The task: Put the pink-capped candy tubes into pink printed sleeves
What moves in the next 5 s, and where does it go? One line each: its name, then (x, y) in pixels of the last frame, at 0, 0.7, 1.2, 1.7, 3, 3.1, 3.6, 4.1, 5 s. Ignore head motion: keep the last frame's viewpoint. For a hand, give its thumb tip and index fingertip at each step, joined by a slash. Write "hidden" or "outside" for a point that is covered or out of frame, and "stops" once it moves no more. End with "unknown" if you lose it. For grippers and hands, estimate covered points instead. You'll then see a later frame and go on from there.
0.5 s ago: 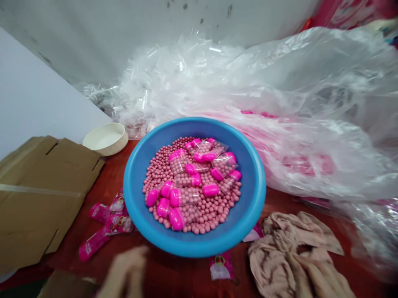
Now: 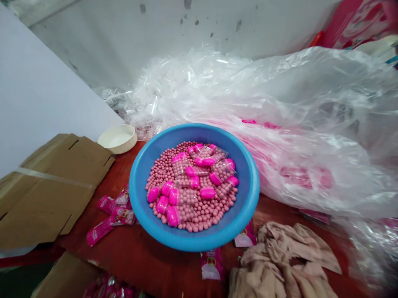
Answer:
pink printed sleeve: (211, 263) (214, 254) (200, 272) (172, 281) (132, 215) (132, 212) (146, 215) (156, 222) (161, 214)
pink-capped clear candy tube: (183, 196) (183, 196) (183, 196) (183, 196) (184, 187) (182, 189) (161, 237) (169, 241) (174, 232)

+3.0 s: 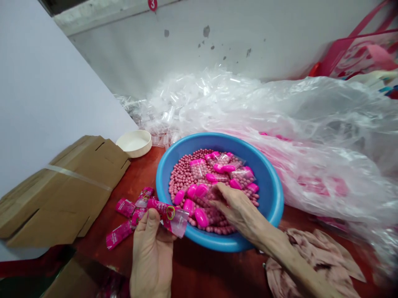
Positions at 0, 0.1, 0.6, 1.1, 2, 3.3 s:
pink printed sleeve: (168, 215) (168, 213) (182, 216) (194, 223) (197, 215) (202, 220)
pink-capped clear candy tube: (208, 192) (209, 193) (216, 233) (216, 239) (218, 232) (214, 227)
left hand: (154, 202)/(157, 199) (153, 201)/(156, 197) (168, 202)/(172, 202) (188, 206)/(184, 209) (208, 225)/(203, 208) unknown
right hand: (213, 200)/(213, 198) (214, 200)/(213, 197) (235, 231)/(218, 220) (239, 236)/(223, 229) (236, 237)/(223, 212) (224, 238)/(222, 214)

